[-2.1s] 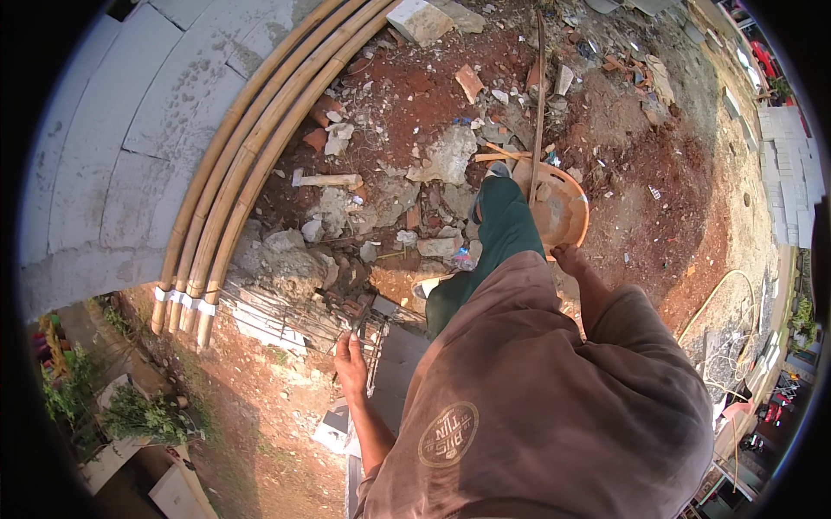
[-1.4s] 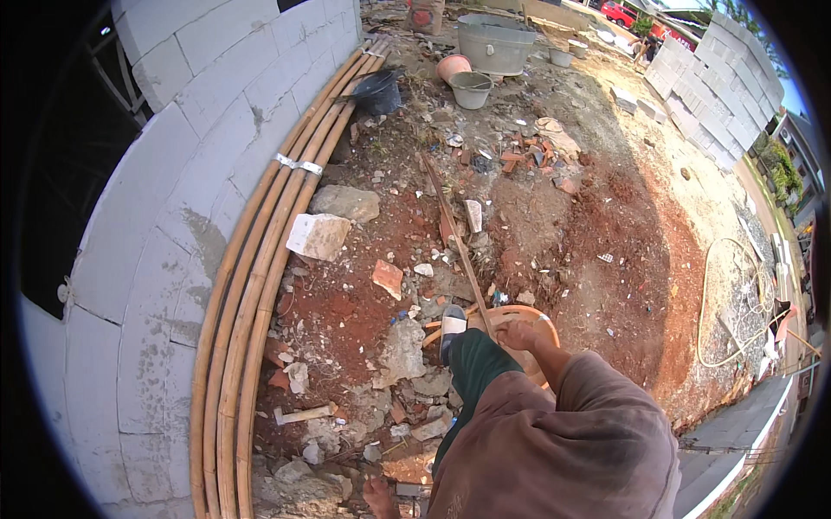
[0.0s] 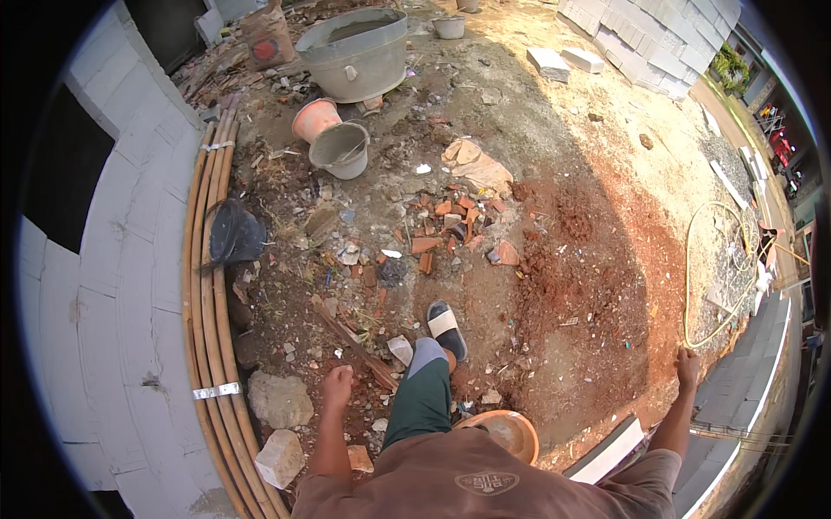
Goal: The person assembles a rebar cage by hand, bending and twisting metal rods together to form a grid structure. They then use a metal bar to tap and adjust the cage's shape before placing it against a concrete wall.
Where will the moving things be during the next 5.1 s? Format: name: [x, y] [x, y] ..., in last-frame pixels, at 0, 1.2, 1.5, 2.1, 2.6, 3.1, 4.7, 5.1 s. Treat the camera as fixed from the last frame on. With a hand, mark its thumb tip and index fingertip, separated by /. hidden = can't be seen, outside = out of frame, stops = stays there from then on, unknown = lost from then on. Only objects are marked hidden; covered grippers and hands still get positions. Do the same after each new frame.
left hand: [349, 369]/[347, 370] [358, 253]/[356, 266] [331, 270]/[328, 280] [301, 131]/[303, 141] [383, 43]/[379, 51] [391, 50]/[385, 55] [291, 11]/[290, 15] [282, 5]/[282, 9]
right hand: [681, 347]/[677, 351] [564, 79]/[564, 87] [516, 131]/[519, 137] [498, 93]/[502, 102] [507, 36]/[509, 43] [497, 9]/[501, 15] outside outside

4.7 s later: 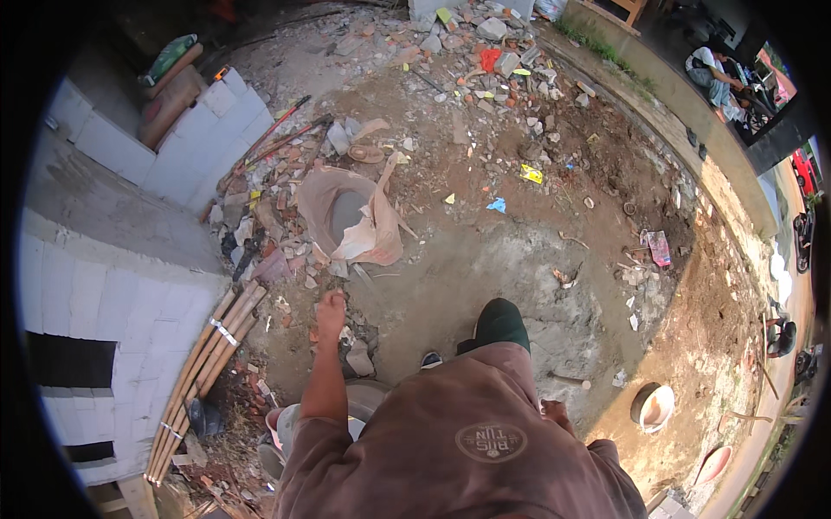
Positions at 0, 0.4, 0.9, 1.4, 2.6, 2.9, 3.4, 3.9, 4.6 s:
metal rebar-bending bar with pipe handle: [427, 80] [427, 80] [427, 80] [427, 80] [418, 66] [355, 116] [291, 258] [239, 321] [242, 295]
left hand: [340, 299]/[338, 299] [381, 206]/[381, 212] [421, 113]/[410, 112] [424, 95]/[412, 97] [465, 186]/[471, 198] [553, 263]/[564, 269] [454, 361]/[462, 363] [515, 331]/[526, 326] [371, 472]/[379, 465]
right hand: [542, 400]/[541, 403] [555, 208]/[557, 213] [476, 95]/[479, 99] [440, 101]/[442, 99] [426, 73]/[431, 71] [374, 120]/[381, 118] [326, 248]/[331, 240] [253, 317]/[258, 307] [259, 286]/[261, 277]

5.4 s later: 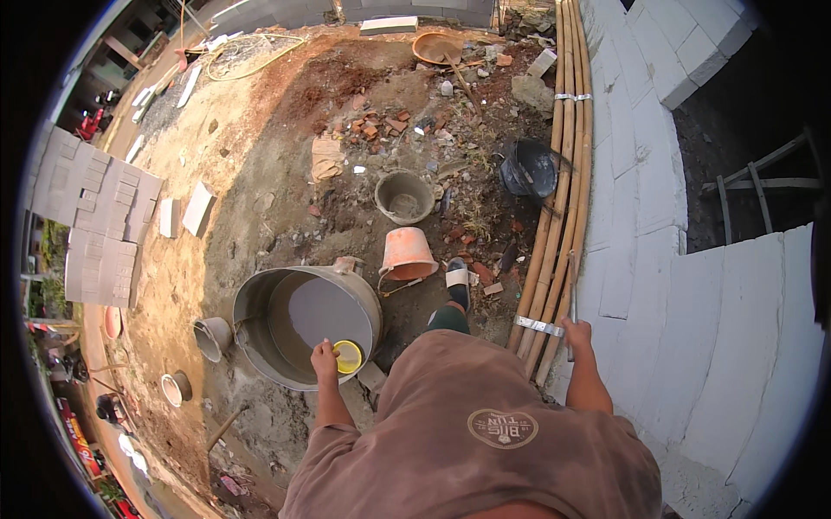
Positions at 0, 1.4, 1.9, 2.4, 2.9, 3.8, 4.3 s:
metal rebar-bending bar with pipe handle: [574, 298] [417, 52] [454, 62] [433, 50] [429, 13] [448, 5] [469, 4]
left hand: [324, 341]/[329, 345] [296, 129]/[299, 138] [302, 116]/[303, 123] [325, 2]/[323, 6] [313, 52]/[310, 58] [385, 10]/[380, 13] outside
right hand: [564, 321]/[569, 331] [422, 60]/[434, 66] [446, 70]/[452, 75] [426, 51]/[431, 55] [422, 16]/[423, 19] [439, 7]/[438, 10] [461, 5]/[458, 7]

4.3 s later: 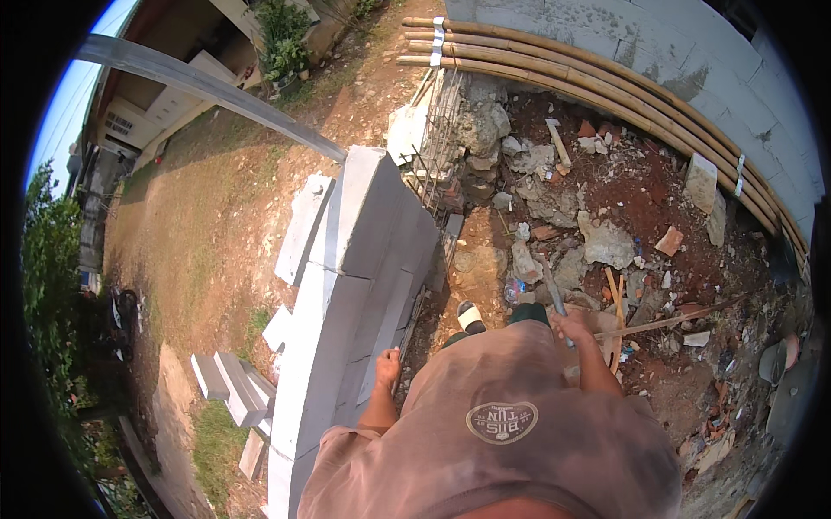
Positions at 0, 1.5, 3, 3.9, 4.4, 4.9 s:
metal rebar-bending bar with pipe handle: [554, 293] [477, 112] [473, 112] [466, 125] [467, 136] [489, 119]
left hand: [392, 348]/[393, 352] [451, 204]/[438, 206] [447, 190]/[442, 205] stops
right hand: [551, 316]/[556, 323] [484, 115]/[487, 122] [478, 112]/[483, 118] [467, 132]/[478, 130] [468, 149]/[477, 139] [487, 121]/[494, 125]

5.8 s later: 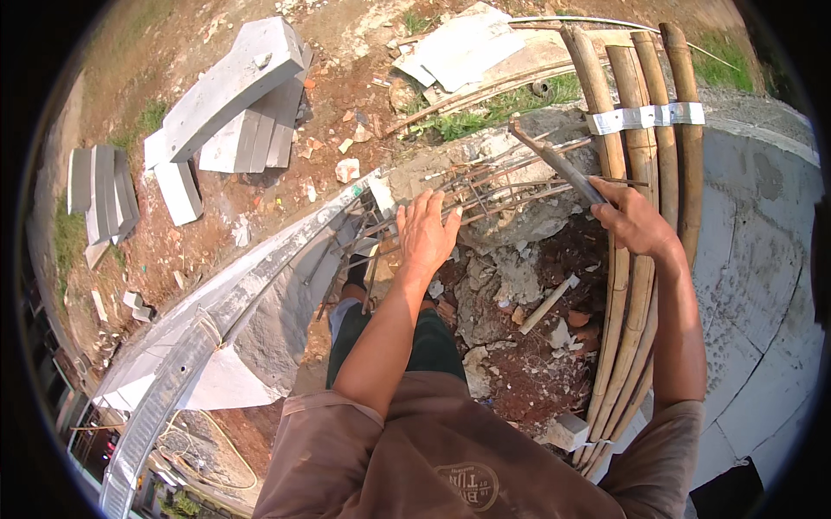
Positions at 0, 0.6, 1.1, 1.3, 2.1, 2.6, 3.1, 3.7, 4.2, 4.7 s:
metal rebar-bending bar with pipe handle: [561, 165] [546, 146] [542, 152] [527, 157] [498, 162] [485, 164] [464, 169] [473, 171] [548, 230] [512, 324]
left hand: [455, 213]/[437, 193] [460, 235]/[445, 214] [460, 236]/[447, 218] [458, 236]/[446, 217] [487, 190]/[473, 185] [427, 195]/[434, 192] [386, 209]/[400, 215] [392, 192]/[394, 202] [522, 137]/[506, 122] [537, 150]/[528, 140]
right hand: [603, 212]/[595, 185] [574, 149]/[591, 160] [567, 155]/[579, 163] [549, 169]/[566, 180] [481, 170]/[481, 182] [455, 170]/[486, 174] [425, 182]/[470, 181] [431, 171]/[473, 174] [505, 297]/[532, 272] [485, 362]/[497, 350]

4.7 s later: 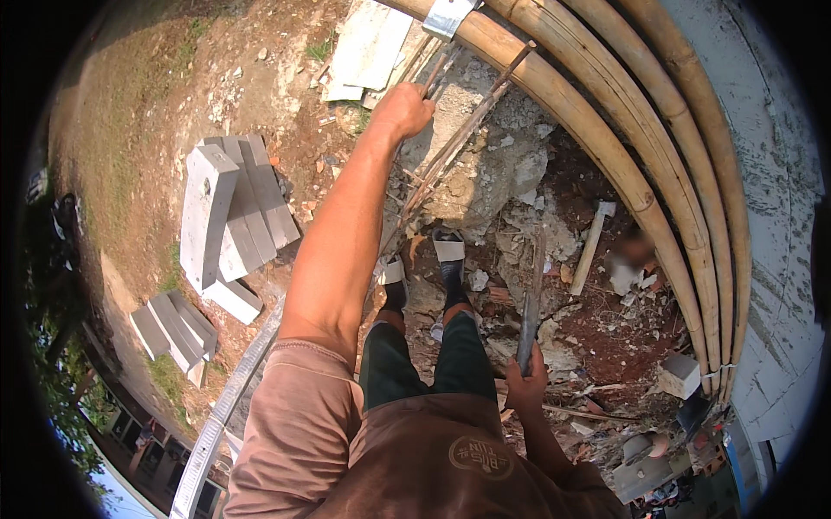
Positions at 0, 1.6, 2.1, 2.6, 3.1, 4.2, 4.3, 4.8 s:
metal rebar-bending bar with pipe handle: [532, 305] [507, 302] [503, 297] [505, 296] [490, 299] [439, 278] [443, 280] [457, 287]
left hand: [434, 105]/[425, 99] [357, 289]/[365, 286] [348, 274]/[357, 272] [340, 279]/[350, 273] [344, 274]/[354, 271] [358, 280]/[358, 276] [370, 292]/[367, 291] [361, 287]/[368, 285]
right hand: [510, 362]/[527, 340] [517, 332]/[521, 332] [519, 329]/[525, 328] [519, 327]/[526, 326] [507, 331]/[513, 330] [458, 311]/[466, 303] [462, 315]/[469, 308] [475, 321]/[481, 315]

